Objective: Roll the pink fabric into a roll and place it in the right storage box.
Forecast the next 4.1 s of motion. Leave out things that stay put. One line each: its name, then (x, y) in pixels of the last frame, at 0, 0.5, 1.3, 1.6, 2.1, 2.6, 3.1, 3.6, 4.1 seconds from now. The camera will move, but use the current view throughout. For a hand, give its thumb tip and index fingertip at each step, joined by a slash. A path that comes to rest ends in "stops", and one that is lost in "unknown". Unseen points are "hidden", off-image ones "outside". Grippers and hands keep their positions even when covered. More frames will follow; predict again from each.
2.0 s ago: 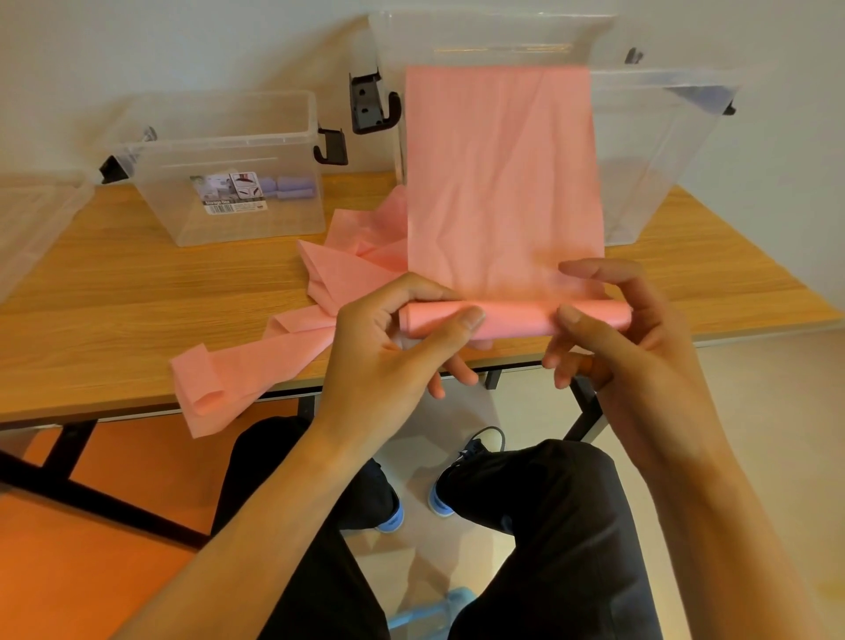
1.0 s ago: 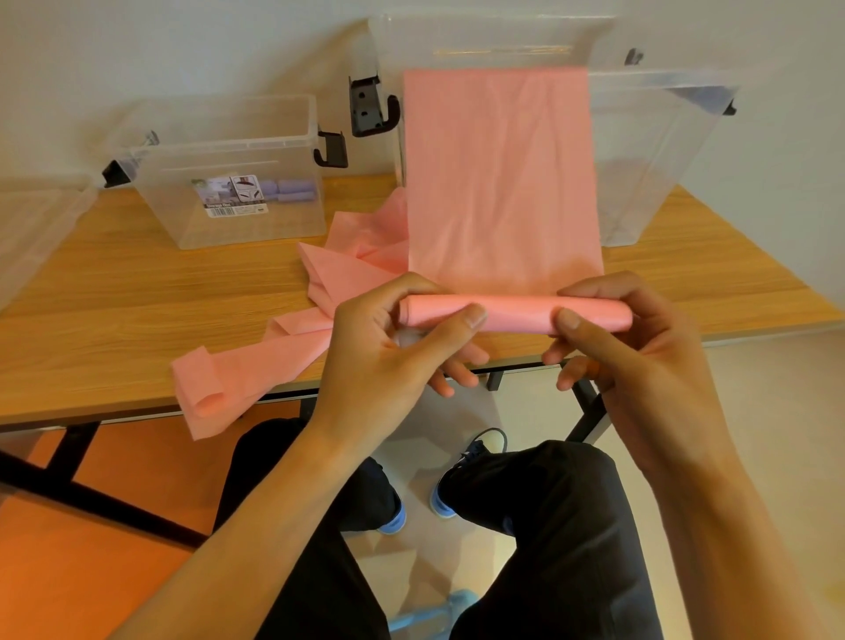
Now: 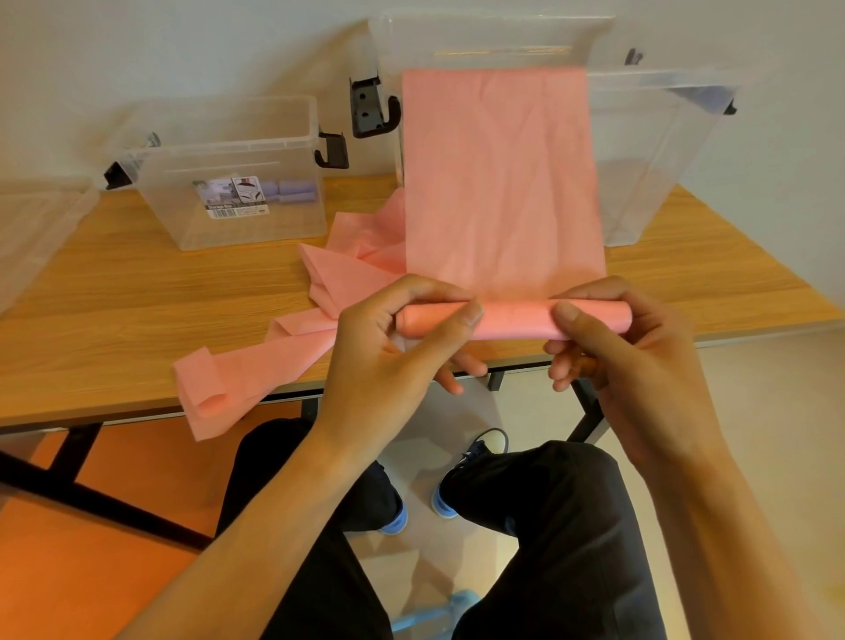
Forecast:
left hand: (476, 314)/(475, 302) (488, 323)/(472, 300) (491, 323)/(483, 307) (481, 309)/(478, 301) (485, 319)/(481, 312) (480, 314)/(478, 302) (489, 323)/(479, 303) (485, 331)/(480, 312) (475, 320)/(472, 311)
right hand: (565, 311)/(552, 307) (563, 310)/(557, 314) (565, 317)/(563, 312) (562, 307)/(551, 291) (562, 310)/(556, 290) (559, 316)/(556, 293) (564, 304)/(552, 310) (567, 297)/(552, 291) (557, 309)/(549, 282)

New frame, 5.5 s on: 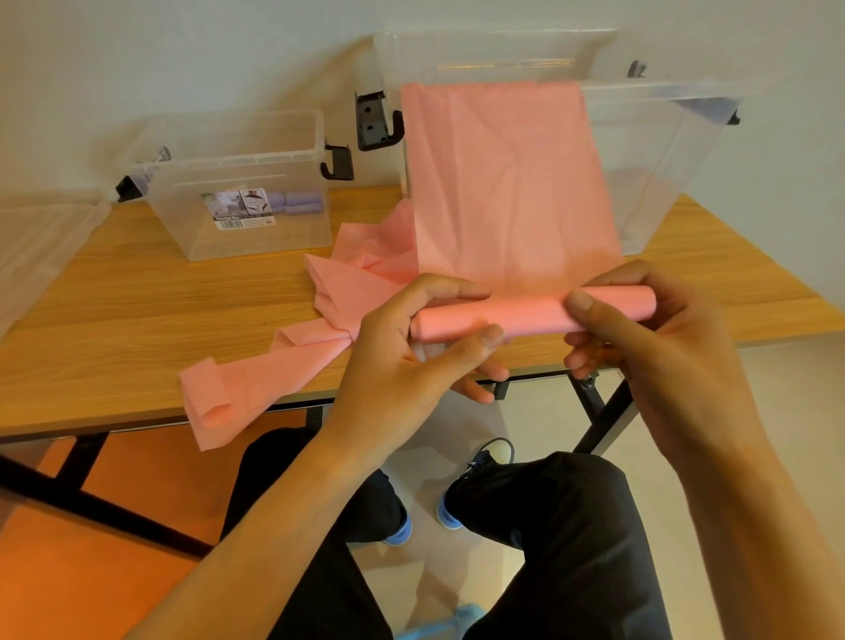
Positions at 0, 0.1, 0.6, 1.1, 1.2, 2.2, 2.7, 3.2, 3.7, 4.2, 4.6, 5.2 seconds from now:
left hand: (496, 330)/(490, 298) (493, 332)/(489, 304) (484, 324)/(479, 305) (482, 319)/(477, 310) (487, 319)/(481, 304) (496, 334)/(483, 309) (495, 335)/(488, 316) (492, 325)/(486, 308) (492, 336)/(481, 316) (497, 338)/(482, 295) (493, 339)/(481, 316) (491, 350)/(485, 310)
right hand: (576, 301)/(577, 295) (583, 295)/(574, 292) (574, 303)/(567, 277) (568, 309)/(561, 273) (565, 310)/(563, 290) (576, 302)/(566, 296) (575, 312)/(565, 283) (563, 325)/(559, 298) (571, 328)/(567, 302) (580, 317)/(573, 303) (574, 321)/(573, 299) (577, 312)/(565, 300)

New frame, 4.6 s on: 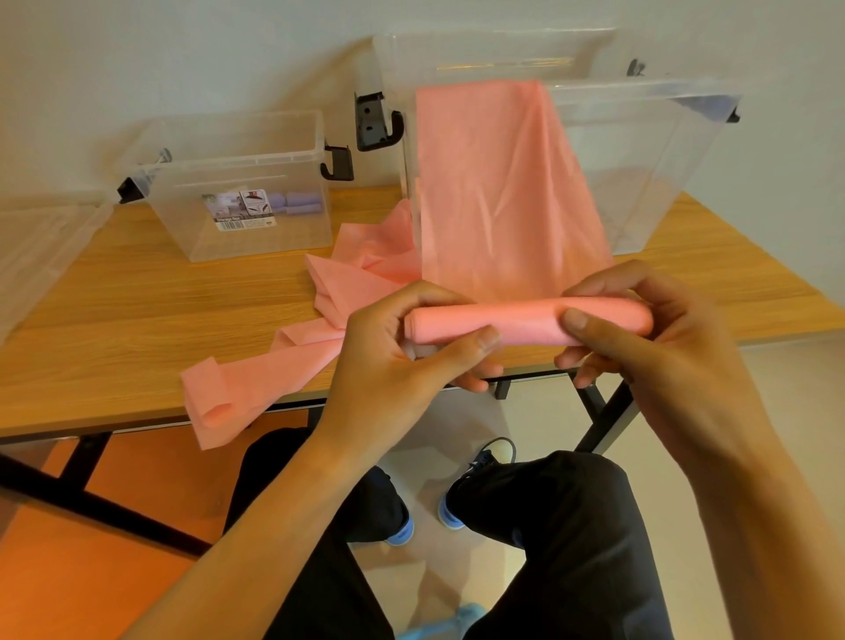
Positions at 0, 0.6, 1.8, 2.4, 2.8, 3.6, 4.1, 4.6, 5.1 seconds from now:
pink fabric strip: (510, 227) (504, 232) (499, 234) (500, 236) (500, 236) (503, 231) outside outside outside
left hand: (491, 338)/(480, 314) (489, 348)/(484, 308) (483, 334)/(481, 313) (487, 339)/(478, 316) (486, 331)/(479, 316) (485, 344)/(478, 301) outside outside outside
right hand: (572, 319)/(571, 297) (575, 310)/(564, 299) (564, 320)/(553, 293) (562, 328)/(555, 308) (566, 324)/(556, 287) (569, 310)/(562, 294) outside outside outside

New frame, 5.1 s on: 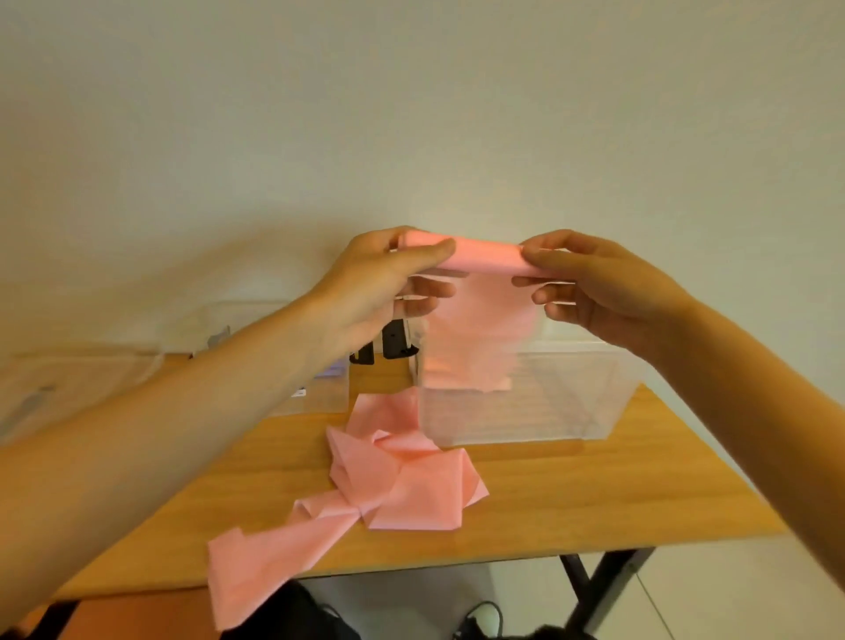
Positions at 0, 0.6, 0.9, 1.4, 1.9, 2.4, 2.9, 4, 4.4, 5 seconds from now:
pink fabric strip: (478, 293) (486, 325) (486, 319) (490, 323) (495, 326) (495, 326) (505, 321) (526, 313) stops
left hand: (452, 248)/(453, 248) (448, 274)/(446, 277) (451, 261)/(448, 252) (455, 256)/(459, 262) (460, 267)/(463, 264) (457, 262)/(460, 264) (462, 255)/(460, 255) (473, 250)/(475, 259) (484, 285)/(482, 258) (486, 280)/(481, 249)
right hand: (524, 253)/(523, 255) (536, 266)/(525, 262) (543, 256)/(531, 255) (550, 261)/(539, 266) (554, 276)/(541, 272) (554, 269)/(556, 268) (561, 256)/(565, 242) (572, 238)/(571, 224) (580, 237)/(579, 217) (572, 247)/(577, 240)

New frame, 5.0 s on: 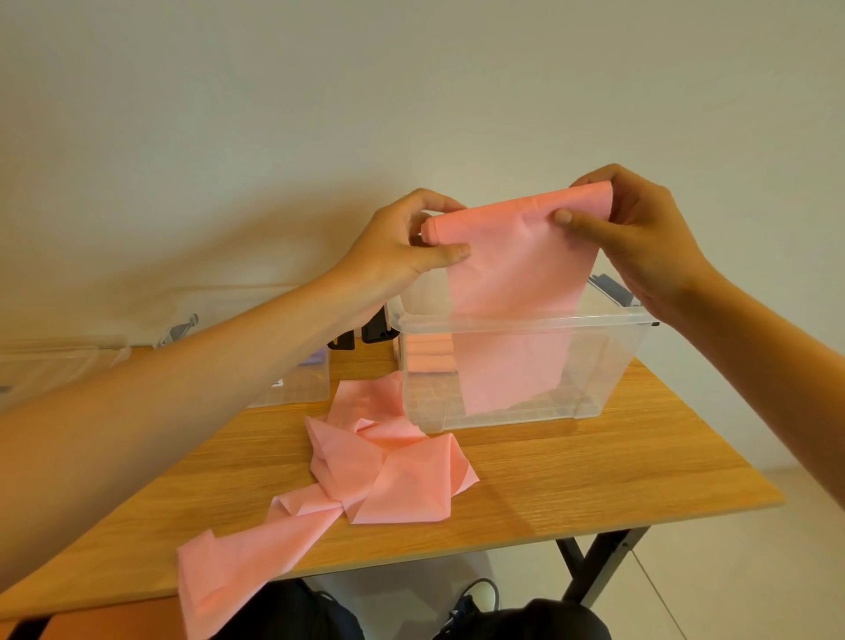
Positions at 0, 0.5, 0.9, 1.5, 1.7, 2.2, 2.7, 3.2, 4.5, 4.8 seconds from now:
pink fabric strip: (518, 285) (514, 283) (517, 279) (519, 276) (520, 272) (522, 267) (522, 267) (514, 266) (505, 255) (502, 255)
left hand: (467, 251)/(462, 218) (458, 228)/(461, 212) (464, 234)/(462, 225) (469, 248)/(459, 220) (466, 231)/(462, 233) (471, 243)/(465, 222) (467, 226)/(468, 238) (460, 230)/(457, 243) (457, 222)/(448, 245) (461, 237)/(453, 230)
right hand: (561, 210)/(567, 204) (554, 209)/(564, 181) (550, 210)/(561, 213) (548, 215)/(553, 205) (549, 199)/(556, 207) (553, 207)/(560, 201) (542, 221)/(550, 198) (535, 225)/(547, 197) (533, 223)/(543, 213) (533, 214)/(543, 232)

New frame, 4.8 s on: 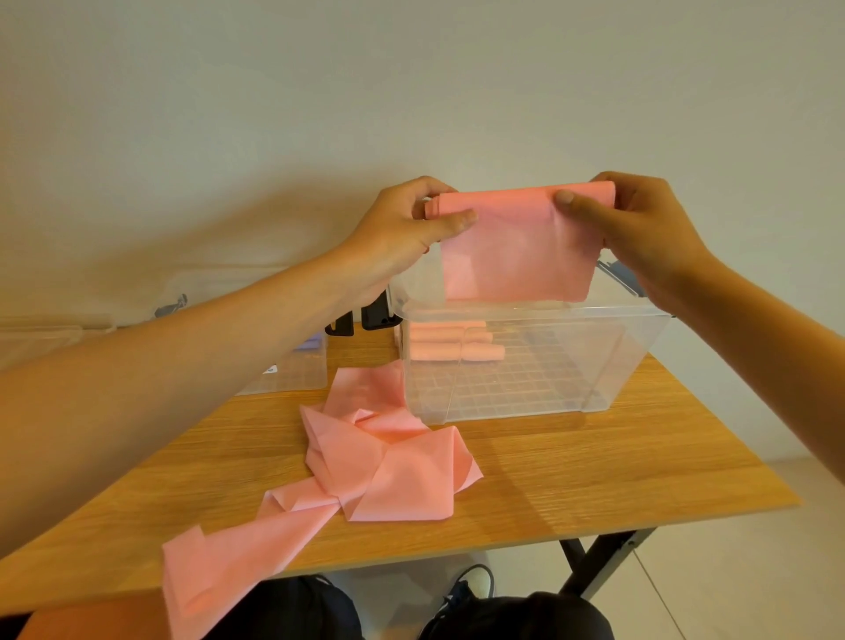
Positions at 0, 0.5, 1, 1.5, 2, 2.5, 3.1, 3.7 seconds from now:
pink fabric strip: (519, 238) (516, 232) (506, 224) (509, 223) (509, 217) (512, 223) (491, 245) (481, 257)
left hand: (474, 216)/(466, 208) (480, 231)/(465, 202) (467, 209)/(454, 212) (471, 228)/(459, 213) (470, 228)/(462, 211) (473, 230)/(462, 219) (466, 253)/(456, 241) (473, 273)/(465, 254)
right hand: (557, 192)/(564, 213) (559, 196)/(553, 209) (549, 232)/(555, 200) (554, 210)/(550, 201) (552, 207)/(554, 210) (548, 208)/(546, 221) (522, 255)/(521, 253) (500, 259)/(500, 259)

